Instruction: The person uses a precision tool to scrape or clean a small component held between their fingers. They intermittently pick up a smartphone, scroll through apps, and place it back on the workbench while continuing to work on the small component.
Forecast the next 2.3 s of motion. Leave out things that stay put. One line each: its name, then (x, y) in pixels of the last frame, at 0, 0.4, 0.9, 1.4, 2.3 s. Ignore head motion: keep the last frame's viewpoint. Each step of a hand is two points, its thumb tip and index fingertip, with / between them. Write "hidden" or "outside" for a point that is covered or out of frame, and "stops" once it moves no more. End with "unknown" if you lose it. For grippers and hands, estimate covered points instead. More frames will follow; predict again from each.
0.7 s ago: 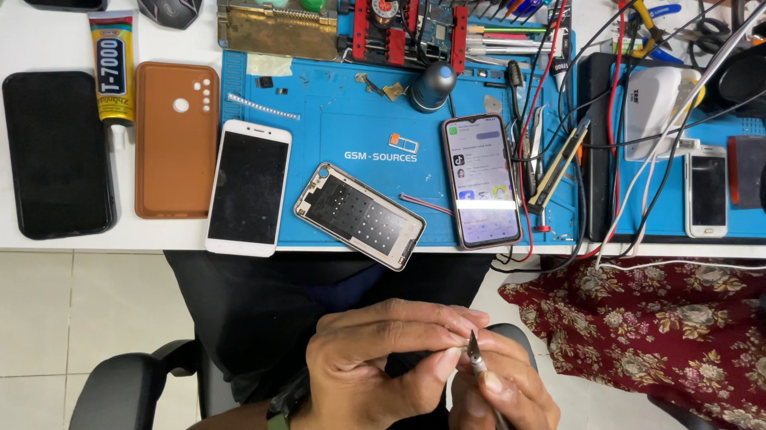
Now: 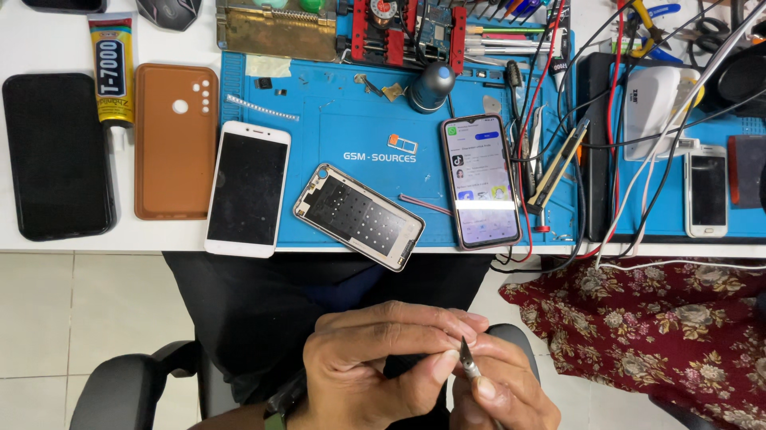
metal precision craft knife: (472, 370) (481, 370) (478, 372) (482, 369) (560, 335)
small component with thin white wire: (460, 351) (465, 350) (466, 351) (471, 350) (435, 311)
left hand: (459, 353)/(460, 354) (463, 344)/(464, 354) (465, 351)/(467, 354) (468, 348)/(469, 353) (432, 323)/(435, 320)
right hand: (470, 397)/(486, 388) (475, 400)/(493, 390) (467, 397)/(492, 389) (463, 392)/(494, 386) (536, 379)/(556, 349)

